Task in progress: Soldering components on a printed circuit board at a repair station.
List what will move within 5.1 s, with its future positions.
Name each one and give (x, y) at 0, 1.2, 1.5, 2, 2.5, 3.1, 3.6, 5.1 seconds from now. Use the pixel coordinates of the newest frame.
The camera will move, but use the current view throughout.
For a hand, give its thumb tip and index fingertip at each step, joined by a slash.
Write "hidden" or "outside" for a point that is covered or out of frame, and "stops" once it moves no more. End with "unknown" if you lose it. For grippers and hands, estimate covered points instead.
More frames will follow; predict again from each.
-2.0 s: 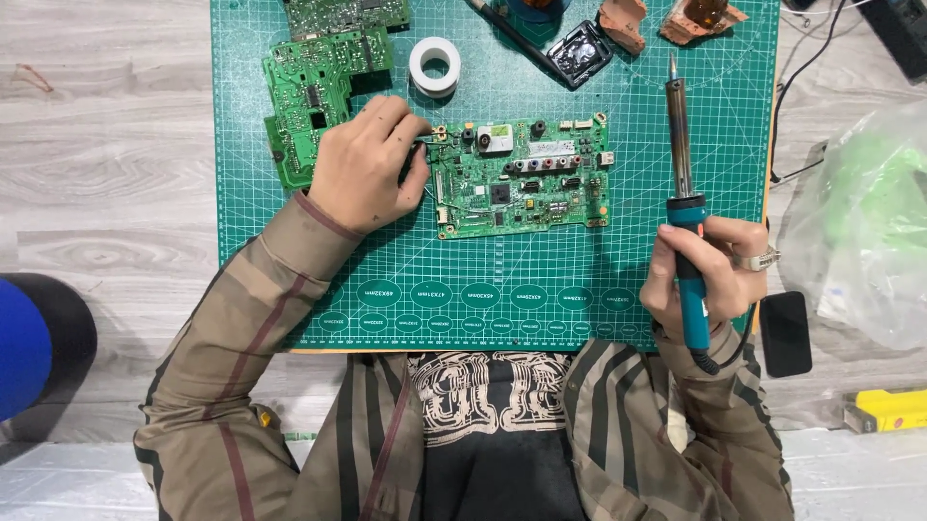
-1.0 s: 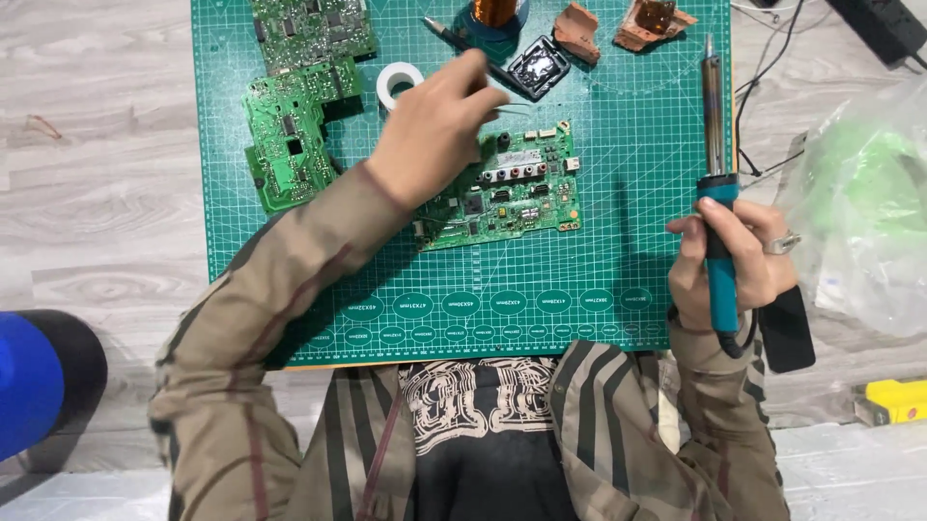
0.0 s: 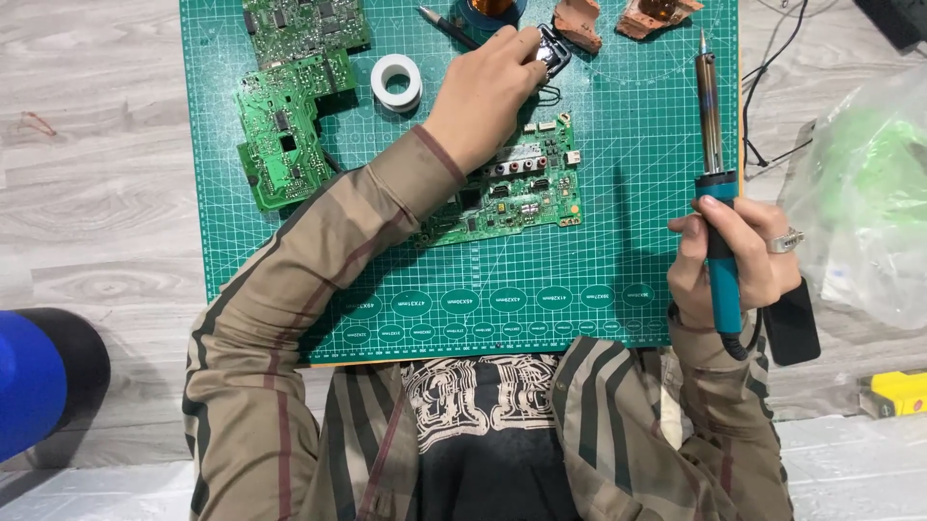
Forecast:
teal soldering iron: (716, 188) (648, 154) (593, 179) (587, 186) (595, 179) (633, 150) (627, 151) (652, 120)
curved black tweezers: (539, 93) (484, 220) (485, 233) (486, 240) (484, 237) (480, 231) (481, 231) (463, 195)
left hand: (498, 77)/(515, 90) (474, 226)/(490, 226) (476, 242)/(495, 247) (475, 250)/(500, 247) (472, 245)/(495, 241) (471, 240)/(497, 237) (472, 237)/(498, 238) (462, 205)/(478, 201)
right hand: (704, 216)/(701, 202) (628, 227)/(619, 203) (545, 230)/(566, 227) (540, 238)/(563, 233) (551, 229)/(569, 224) (598, 200)/(609, 193) (597, 203)/(606, 192) (613, 168)/(618, 155)

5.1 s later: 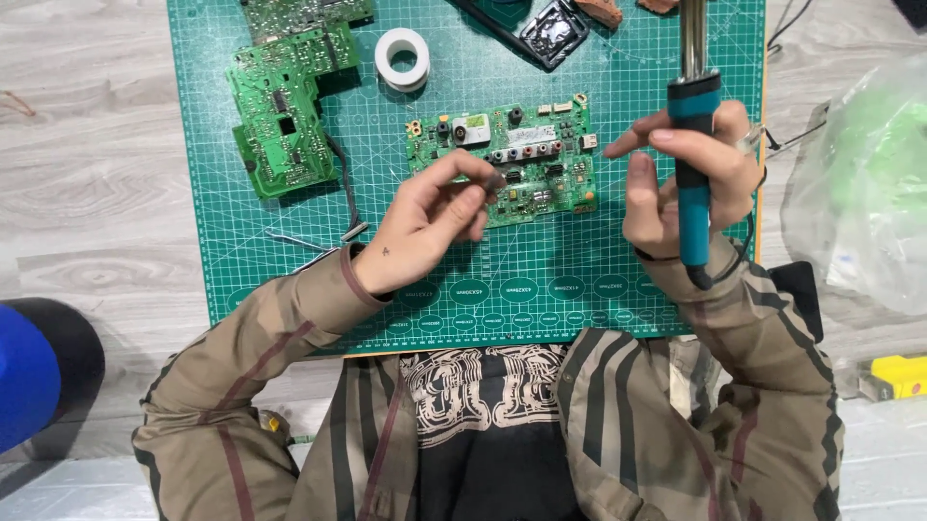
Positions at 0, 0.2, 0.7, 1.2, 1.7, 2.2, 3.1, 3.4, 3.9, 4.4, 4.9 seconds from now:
teal soldering iron: (694, 101) (735, 78) (744, 76) (751, 74) (743, 75) (742, 75) (738, 75) (734, 77) (727, 79) stops
green circuit board with AV jacks: (504, 164) (504, 164) (506, 165) (506, 165) (509, 165) (508, 166) (497, 181) (472, 204) (444, 231) (431, 234) (422, 234)
curved black tweezers: (481, 182) (468, 150) (422, 117) (429, 119) (430, 136) (429, 138) hidden hidden (426, 135) (433, 130) (437, 164)
left hand: (481, 193)/(496, 189) (469, 175)/(474, 151) (453, 154)/(433, 93) (445, 160)/(431, 98) (438, 166)/(420, 104) (410, 168)/(411, 108) (394, 148)/(406, 83) (367, 144)/(417, 88) (425, 146)/(437, 107) (406, 140)/(436, 112) (479, 193)/(458, 134)
right hand: (647, 154)/(654, 140) (678, 131)/(694, 113) (687, 127)/(702, 112) (691, 125)/(705, 112) (688, 126)/(700, 111) (684, 127)/(699, 110) (684, 123)/(696, 111) (683, 128)/(690, 115) (677, 129)/(687, 117) (672, 129)/(682, 118) (673, 130)/(678, 118)

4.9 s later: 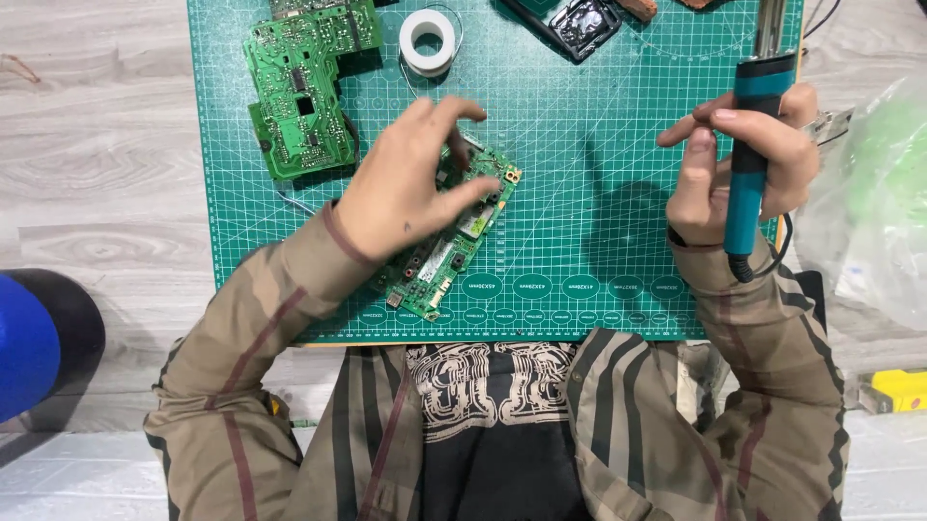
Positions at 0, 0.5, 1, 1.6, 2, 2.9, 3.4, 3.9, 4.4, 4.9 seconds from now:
teal soldering iron: (765, 81) (764, 83) (763, 83) (765, 82) (761, 84) (755, 84) (756, 83) (720, 247) (635, 278) (624, 275)
green circuit board with AV jacks: (437, 224) (440, 218) (451, 210) (469, 189) (455, 176) stops
curved black tweezers: (458, 153) (482, 203) (499, 229) (495, 222) (470, 218) (465, 219) (463, 219) (465, 205) stops
white solder wire spool: (427, 41) (427, 41) (427, 41) (461, 65) stops
black cable with connector: (355, 140) (355, 140) (355, 140) (381, 105) (387, 83) stops
left hand: (499, 186)/(481, 124) (496, 225)/(497, 156) (497, 247)/(528, 190) (490, 243)/(525, 190) (466, 236)/(509, 183) (456, 240)/(503, 195) (460, 239)/(505, 193) (465, 240)/(488, 185) (464, 239)/(474, 202) (467, 238)/(468, 211)
right hand: (710, 131)/(716, 118) (708, 130)/(718, 117) (709, 129)/(720, 118) (709, 129)/(720, 117) (706, 129)/(717, 115) (703, 131)/(711, 118) (702, 133)/(712, 119) (770, 251)/(745, 217) (661, 289)/(647, 278) (647, 289)/(636, 276)

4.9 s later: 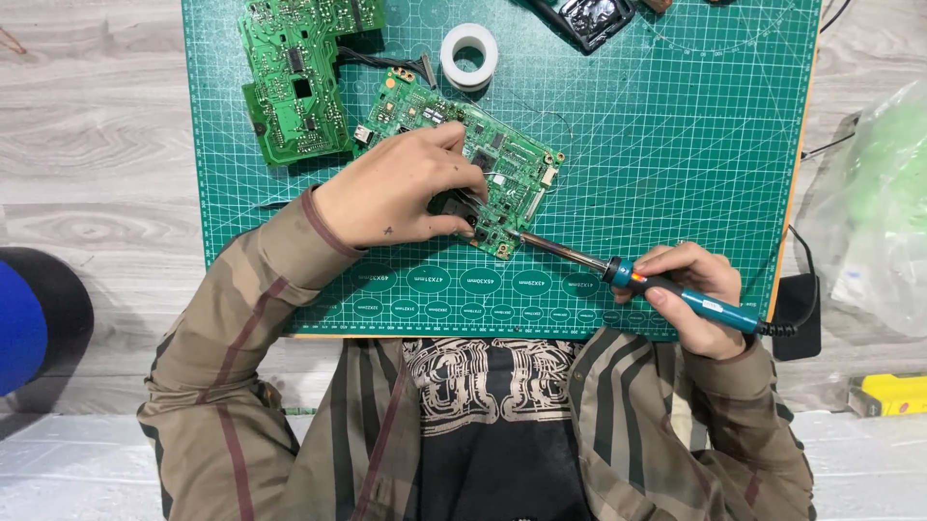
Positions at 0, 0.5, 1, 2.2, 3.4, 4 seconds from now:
left hand: (467, 232)/(469, 205) (467, 232)/(470, 203) (468, 233)/(471, 203) (469, 232)/(471, 202) (485, 211)/(483, 182) (487, 210)/(484, 183)

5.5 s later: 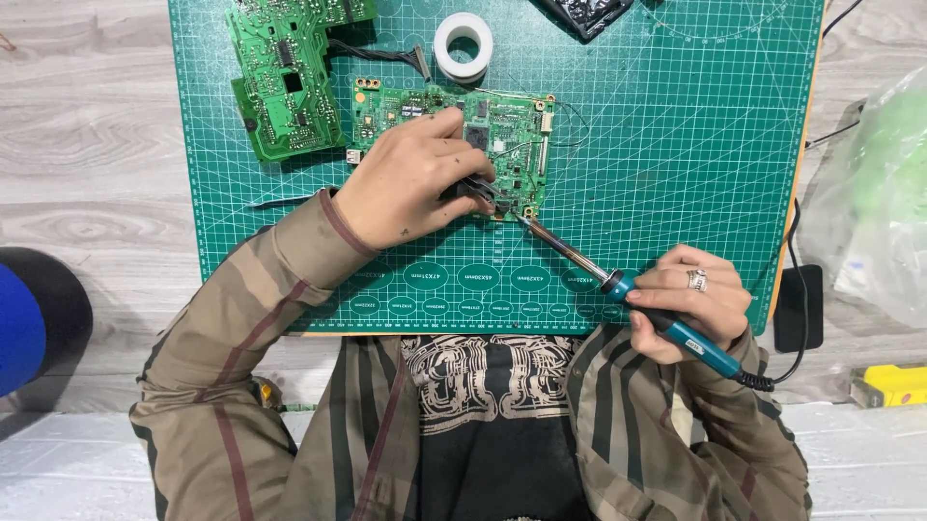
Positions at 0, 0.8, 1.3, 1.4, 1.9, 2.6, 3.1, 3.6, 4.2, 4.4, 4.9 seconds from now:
teal soldering iron: (621, 288) (622, 289) (620, 296) (625, 289) (631, 280) (639, 280) (638, 279) (655, 279) (628, 286) (628, 287) (639, 291)
curved black tweezers: (478, 188) (477, 186) (476, 189) (477, 189) (478, 188) (467, 145) (468, 142) (469, 143) (402, 89) (404, 101) (388, 125)
left hand: (482, 203)/(479, 179) (483, 200)/(478, 178) (487, 201)/(476, 184) (487, 200)/(476, 183) (479, 208)/(477, 180) (479, 149)/(478, 126) (476, 143)/(472, 131) (479, 144)/(474, 135) (411, 95)/(407, 78) (411, 109)/(411, 91) (414, 160)/(389, 124)
right hand: (628, 311)/(628, 302) (632, 309)/(629, 298) (625, 321)/(625, 311) (637, 310)/(635, 300) (647, 294)/(646, 280) (656, 294)/(657, 282) (653, 295)/(652, 281) (673, 297)/(671, 283) (646, 312)/(641, 293) (646, 310)/(642, 292) (666, 313)/(660, 295)

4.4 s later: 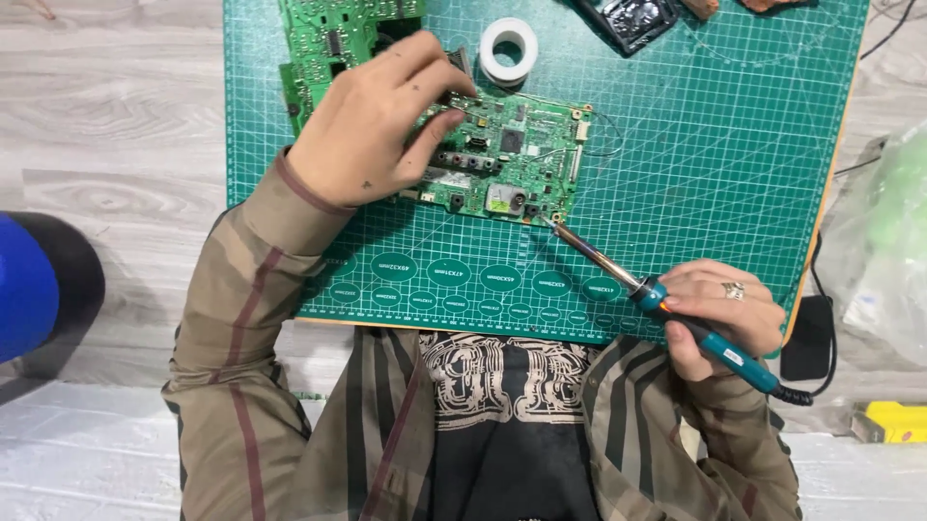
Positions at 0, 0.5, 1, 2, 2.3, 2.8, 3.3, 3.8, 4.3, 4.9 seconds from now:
teal soldering iron: (655, 298) (665, 303) (666, 302) (647, 304) (633, 296) (645, 289) (655, 294) (645, 299) (651, 306) (675, 311)
green circuit board with AV jacks: (490, 151) (488, 153) (489, 152) (528, 150) (525, 145) (526, 143) (528, 144) (525, 144) (526, 146) (534, 163)
curved black tweezers: (453, 98) (431, 121) (434, 125) (481, 173) (484, 174) (489, 174) (469, 159) (472, 177) (478, 168) (612, 72)
white solder wire spool: (507, 51) (507, 51) (507, 51) (507, 51) (491, 33) stops
left hand: (459, 106)/(461, 89) (451, 157)/(433, 120) (463, 159)/(436, 129) (509, 179)/(483, 165) (512, 179)/(487, 171) (506, 178)/(497, 170) (494, 191)/(509, 156) (490, 213)/(530, 156) (492, 211)/(518, 146) (613, 76)/(626, 61)
right hand: (673, 322)/(668, 305) (692, 327)/(685, 309) (692, 327)/(685, 309) (670, 326)/(660, 311) (651, 320)/(639, 303) (664, 313)/(651, 297) (682, 319)/(667, 302) (672, 324)/(656, 309) (680, 335)/(662, 318) (709, 341)/(681, 319)

